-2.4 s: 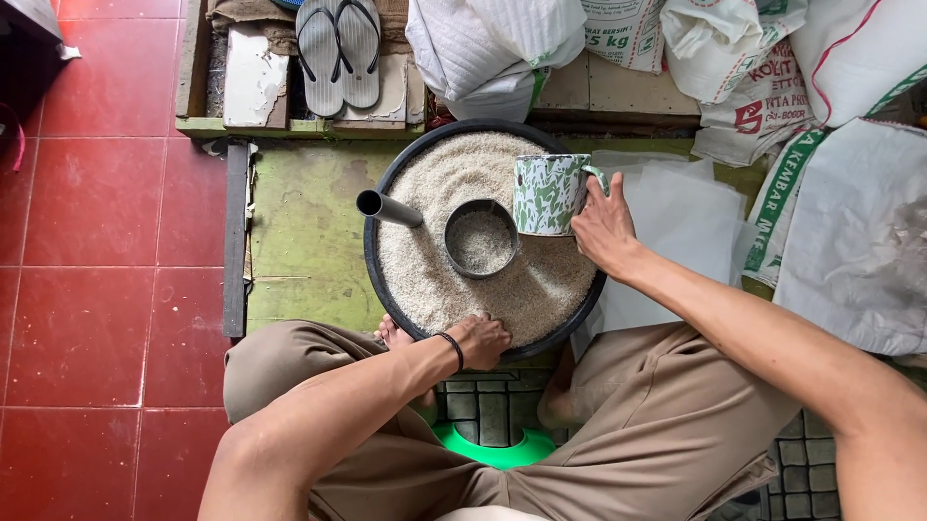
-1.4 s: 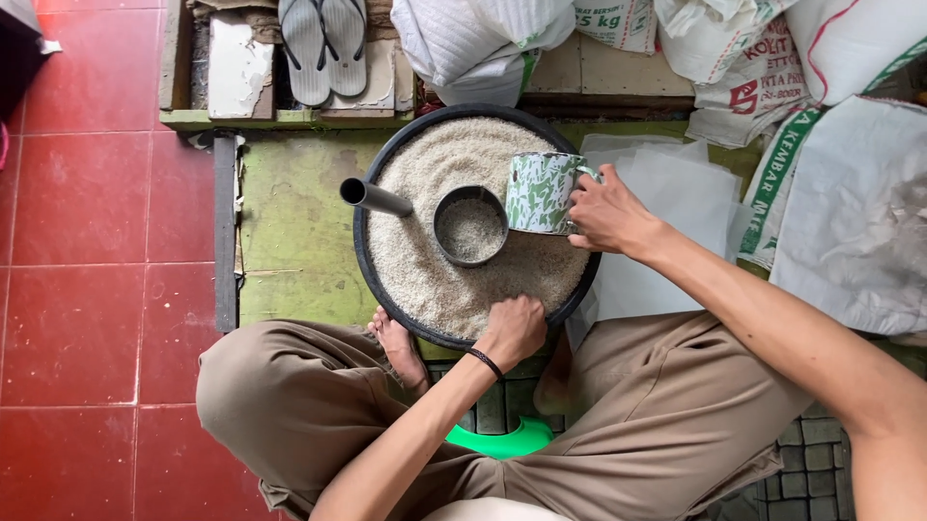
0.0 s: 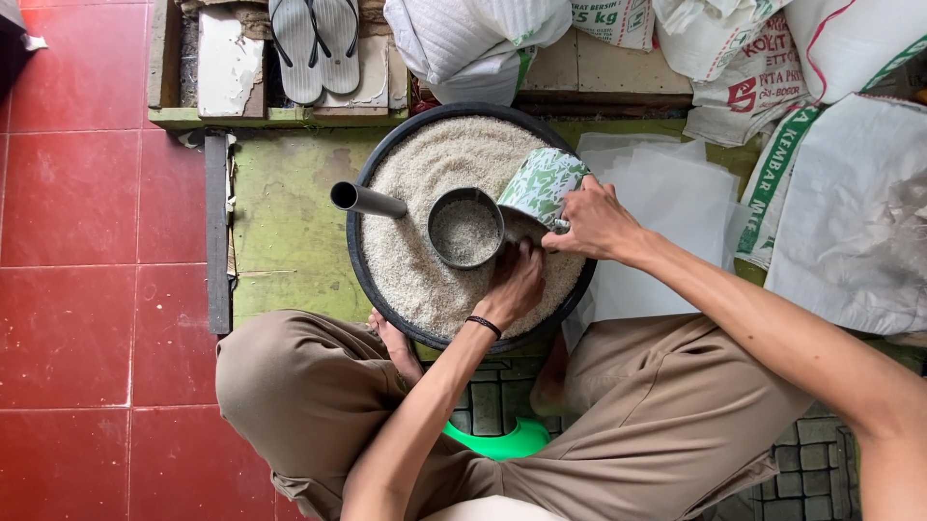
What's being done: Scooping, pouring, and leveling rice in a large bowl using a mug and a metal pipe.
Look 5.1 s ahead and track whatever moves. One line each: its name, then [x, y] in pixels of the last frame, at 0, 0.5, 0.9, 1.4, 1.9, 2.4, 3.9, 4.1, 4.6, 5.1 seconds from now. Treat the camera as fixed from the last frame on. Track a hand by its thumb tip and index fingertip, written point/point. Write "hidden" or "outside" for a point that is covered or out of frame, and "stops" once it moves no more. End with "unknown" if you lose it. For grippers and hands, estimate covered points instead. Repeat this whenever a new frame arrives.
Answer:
green and white marbled enamel mug: [543, 190] [542, 200] [558, 181] [561, 191] [552, 201] [544, 203] [534, 162] [507, 159] [496, 175] [522, 132]
left hand: [542, 282]/[538, 261] [538, 271]/[540, 261] [540, 303]/[542, 296] [546, 313]/[541, 303] [535, 289]/[532, 265] [532, 283]/[536, 267] [478, 156]/[449, 129] [459, 153]/[470, 158] [461, 136]/[480, 115] [454, 131]/[450, 129]
right hand: [549, 240]/[572, 232] [566, 202]/[607, 215] [567, 199]/[610, 204] [559, 235]/[583, 226] [550, 251]/[570, 240] [536, 234]/[560, 229] [584, 171]/[589, 190] [563, 173]/[562, 192] [503, 218]/[509, 229] [510, 190]/[537, 226]

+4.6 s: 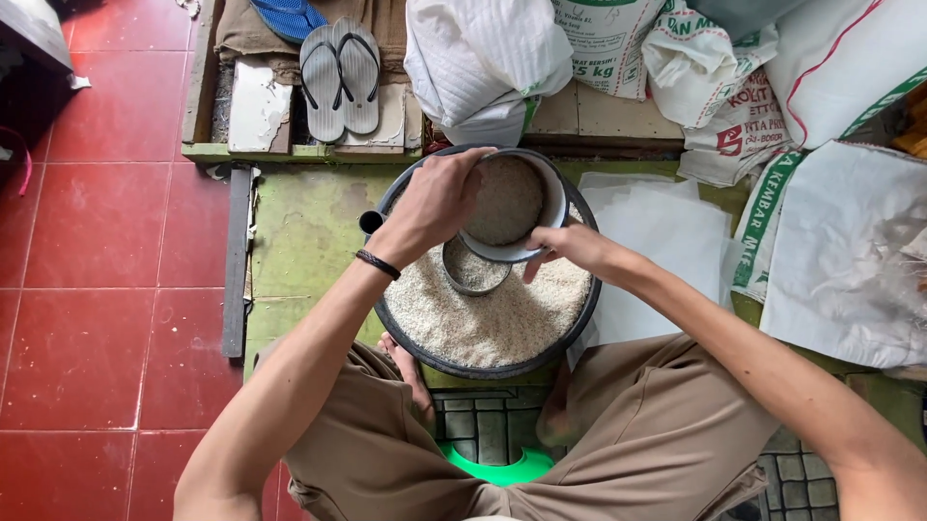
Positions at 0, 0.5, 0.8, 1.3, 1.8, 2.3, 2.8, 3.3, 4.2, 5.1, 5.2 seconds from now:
green and white marbled enamel mug: [510, 204] [532, 167] [519, 175] [511, 173] [502, 180] [494, 190] [489, 197] [489, 198] [485, 193] [481, 186] [481, 185]
left hand: [479, 169]/[495, 152] [472, 165]/[467, 164] [469, 179]/[468, 158] [471, 202]/[477, 162] [453, 223]/[449, 215] [447, 242]/[445, 204] [443, 258]/[437, 204] [443, 258]/[436, 207] [438, 258]/[430, 199] [426, 243]/[428, 194] [428, 245]/[428, 193]
right hand: [517, 243]/[520, 254] [521, 219]/[546, 252] [514, 233]/[542, 256] [531, 230]/[553, 224] [526, 236]/[549, 236] [520, 245]/[544, 244] [520, 252]/[549, 247] [508, 254]/[542, 248] [505, 248]/[536, 242] [516, 239]/[541, 233] [516, 238]/[540, 232]

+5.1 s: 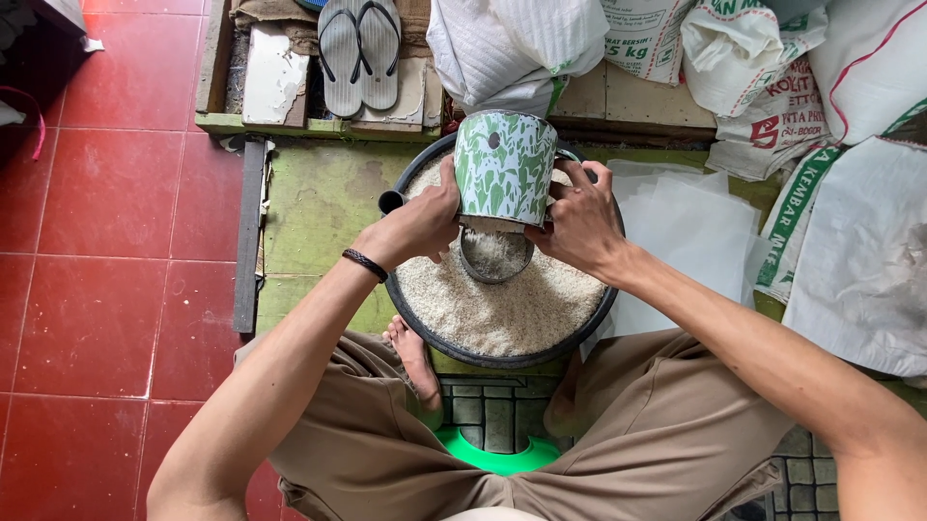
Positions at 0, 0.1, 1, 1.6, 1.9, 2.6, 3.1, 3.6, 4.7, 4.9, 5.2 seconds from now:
green and white marbled enamel mug: [504, 169] [504, 169] [510, 155] [513, 151] [516, 150] [523, 149] [526, 149] [529, 149] [534, 150] stops
left hand: [444, 227]/[448, 176] [446, 229]/[448, 174] [454, 219]/[453, 154] [462, 216]/[461, 151] [464, 212]/[465, 148] [465, 211]/[471, 150] [467, 211]/[474, 149] [470, 211]/[479, 149] [480, 209]/[490, 141] [470, 209]/[482, 144] [471, 209]/[484, 145]
right hand: [536, 227]/[562, 222] [536, 226]/[562, 220] [534, 217]/[558, 208] [535, 215]/[559, 206] [538, 212]/[563, 203] [538, 211]/[565, 204] [543, 213]/[568, 205] [542, 215]/[569, 203] [544, 215]/[578, 210] stops

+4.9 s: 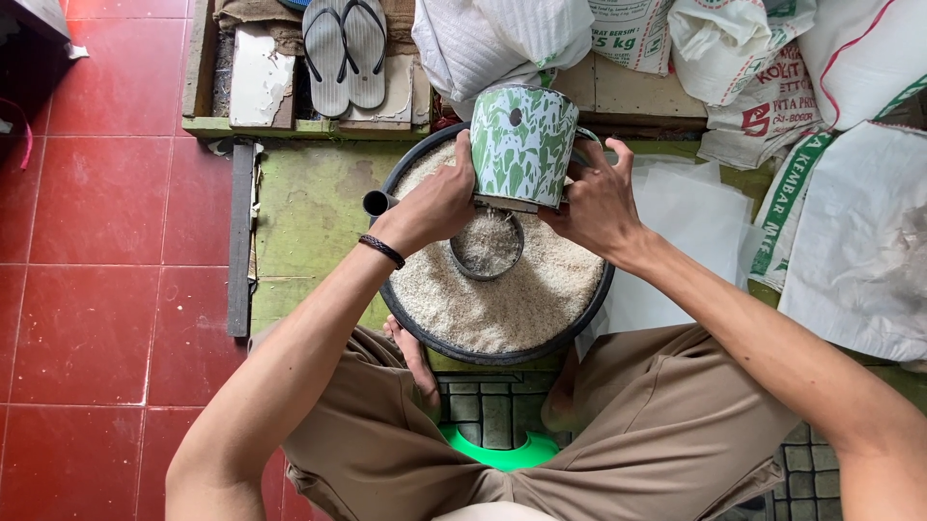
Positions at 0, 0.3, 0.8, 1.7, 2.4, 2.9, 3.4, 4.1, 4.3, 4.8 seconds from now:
green and white marbled enamel mug: [521, 145] [526, 147] [527, 154] [531, 161] [524, 170] [520, 173] [515, 177] [504, 180] [501, 177] [494, 172]
left hand: [458, 207]/[468, 141] [458, 206]/[470, 142] [461, 207]/[471, 147] [449, 206]/[463, 183] [449, 200]/[459, 187] [447, 193]/[455, 180] [436, 186]/[448, 170] [430, 174]/[427, 171] [435, 177]/[425, 177] [399, 166]/[406, 171]
right hand: [533, 207]/[568, 204] [538, 214]/[571, 204] [545, 217]/[573, 210] [551, 224]/[581, 220] [547, 233]/[576, 223] [545, 233]/[571, 223] [552, 231]/[570, 224] [543, 231]/[564, 223] [539, 229]/[558, 220] [538, 228]/[557, 218]

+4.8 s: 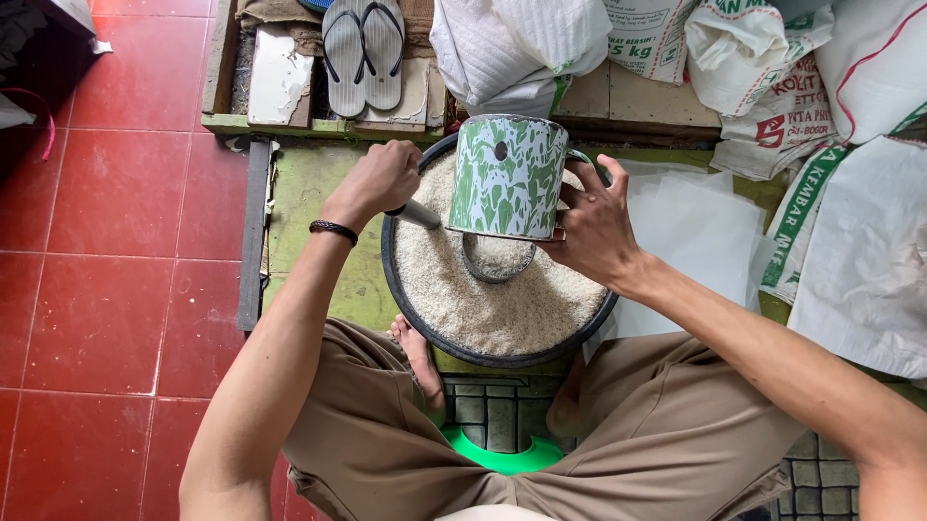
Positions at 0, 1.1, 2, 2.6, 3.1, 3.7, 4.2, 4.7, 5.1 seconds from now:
green and white marbled enamel mug: [507, 177] [501, 162] [505, 155] [511, 148] [518, 147] [529, 146] [537, 147] [543, 155] [545, 160]
left hand: [413, 168]/[420, 173] [428, 195]/[430, 204] [433, 196]/[436, 199] [440, 199]/[439, 199] [437, 193]/[435, 190] stops
right hand: [549, 233]/[568, 224] [532, 221]/[552, 214] [531, 214]/[554, 207] [531, 210]/[557, 201] [542, 207]/[566, 200] [544, 211]/[574, 200] [555, 211]/[583, 200] [577, 215]/[593, 208] [562, 217]/[590, 209]

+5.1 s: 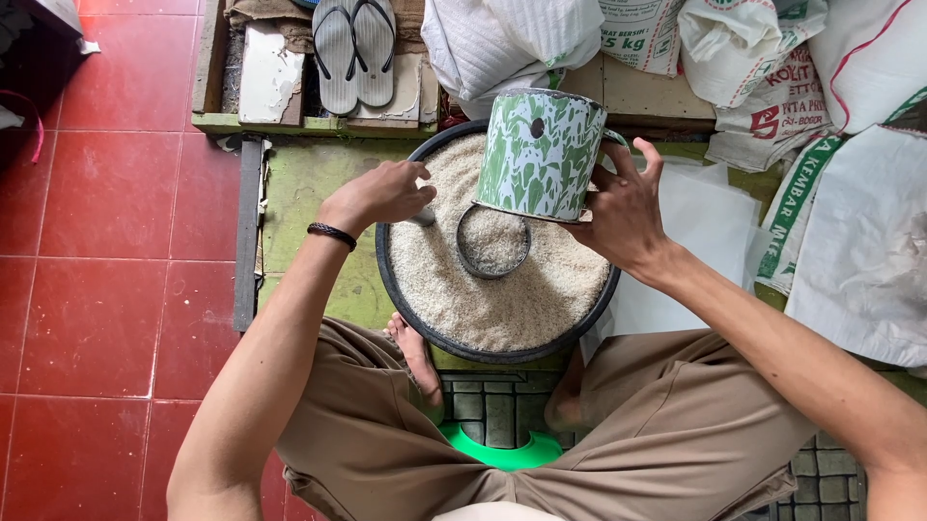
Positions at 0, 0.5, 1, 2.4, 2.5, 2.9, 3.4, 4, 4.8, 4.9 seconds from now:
green and white marbled enamel mug: [539, 155] [536, 161] [533, 168] [505, 191] [502, 188] [492, 180] [495, 171] [571, 121] [534, 154] [533, 168]
round metal measuring cup: [492, 240] [492, 240] [492, 240] [492, 240] [492, 240] [492, 240] [492, 240] [496, 239] [472, 238] [474, 240]
left hand: [436, 193]/[429, 183] [444, 188]/[445, 180] [461, 189]/[476, 181] [425, 184]/[430, 173] [427, 193]/[429, 181] [438, 189]/[414, 183] [420, 260]/[404, 266] [460, 239]/[463, 232] [446, 253]/[448, 241] [442, 252]/[445, 242]
right hand: [557, 212]/[585, 203] [561, 219]/[582, 208] [572, 217]/[583, 207] [540, 217]/[560, 214] [534, 214]/[555, 209] [519, 206]/[543, 201] [520, 211]/[542, 205] [572, 187]/[595, 191] [579, 191]/[589, 198] [573, 204]/[585, 206]

